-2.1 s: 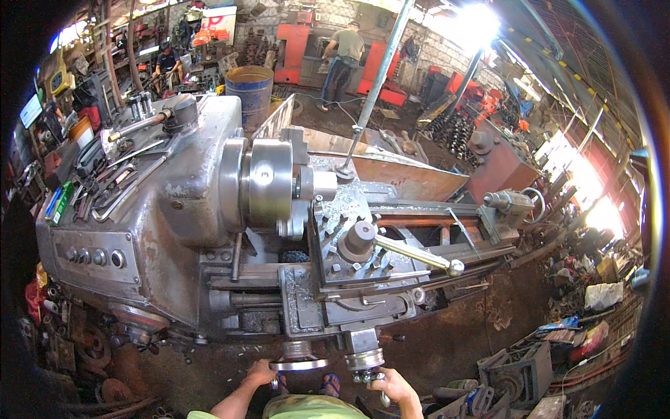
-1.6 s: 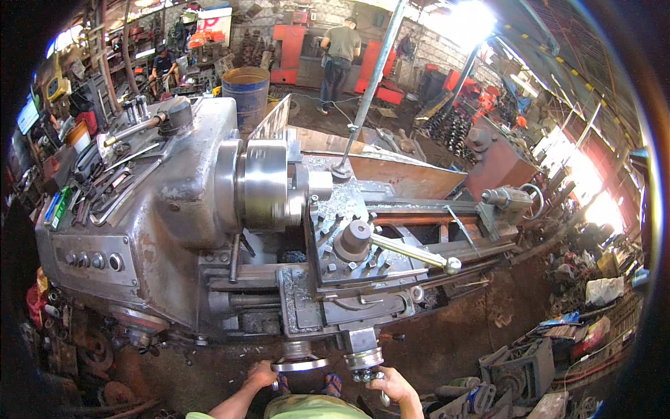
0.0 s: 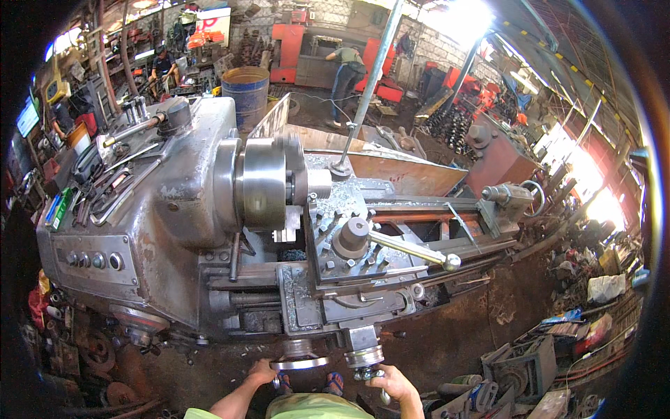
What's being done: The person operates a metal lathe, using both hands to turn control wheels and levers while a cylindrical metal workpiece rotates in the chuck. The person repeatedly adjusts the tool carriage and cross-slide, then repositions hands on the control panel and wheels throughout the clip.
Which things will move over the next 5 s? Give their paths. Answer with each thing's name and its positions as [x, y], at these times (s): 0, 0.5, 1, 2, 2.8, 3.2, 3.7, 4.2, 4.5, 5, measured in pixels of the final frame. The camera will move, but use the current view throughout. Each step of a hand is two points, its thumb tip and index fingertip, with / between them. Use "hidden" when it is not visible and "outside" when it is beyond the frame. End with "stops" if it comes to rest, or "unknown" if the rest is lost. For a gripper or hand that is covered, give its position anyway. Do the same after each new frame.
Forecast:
right hand: [367, 382]/[367, 373] [368, 384]/[367, 373] [367, 383]/[369, 373] [365, 382]/[364, 371] [362, 382]/[363, 373] [357, 382]/[360, 374] [363, 382]/[371, 382] [348, 380]/[353, 385] [351, 394]/[358, 395] [371, 375]/[376, 376]

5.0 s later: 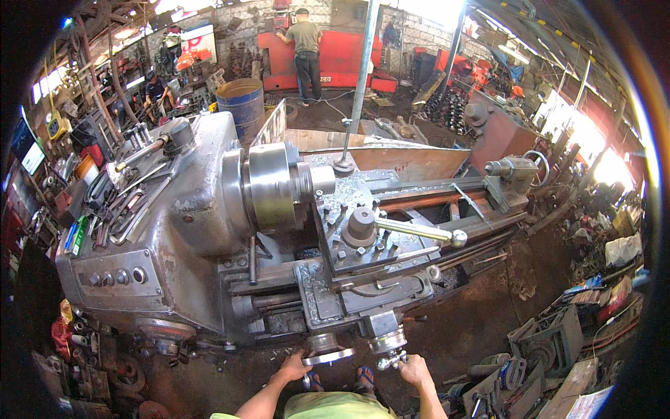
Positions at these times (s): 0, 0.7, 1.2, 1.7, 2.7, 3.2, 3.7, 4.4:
left hand: [311, 366]/[304, 351] [304, 366]/[295, 351] [294, 403]/[279, 397] outside [150, 269]/[126, 256] [152, 267]/[129, 254] [159, 270]/[138, 256] [158, 270]/[139, 258]
right hand: [398, 362]/[402, 363] [430, 318]/[441, 307] [417, 316]/[416, 304] [402, 327]/[403, 325] [407, 329]/[408, 323] [408, 340]/[418, 325] [380, 377]/[392, 362] [410, 361]/[414, 356]

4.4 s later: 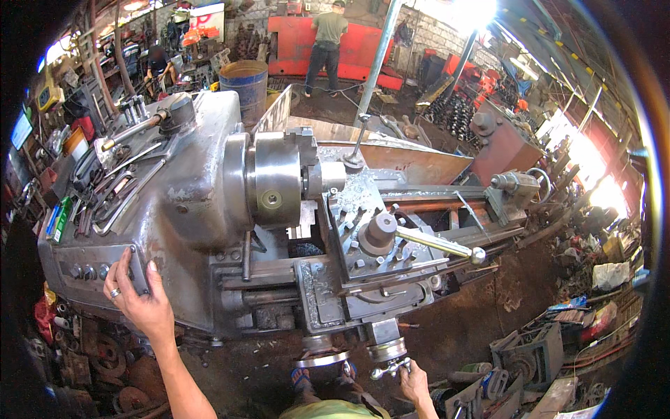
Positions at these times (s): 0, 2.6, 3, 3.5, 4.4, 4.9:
cross-slide ball crank with dial: [392, 367] [386, 386] [388, 374] stops
left hand: [147, 266]/[125, 251] [140, 265]/[111, 253] [140, 263]/[112, 250] stops
right hand: [402, 368]/[405, 363] [388, 384]/[389, 384] [394, 395]/[387, 393] [462, 255]/[450, 264] [452, 258]/[447, 246] [452, 250]/[445, 253]

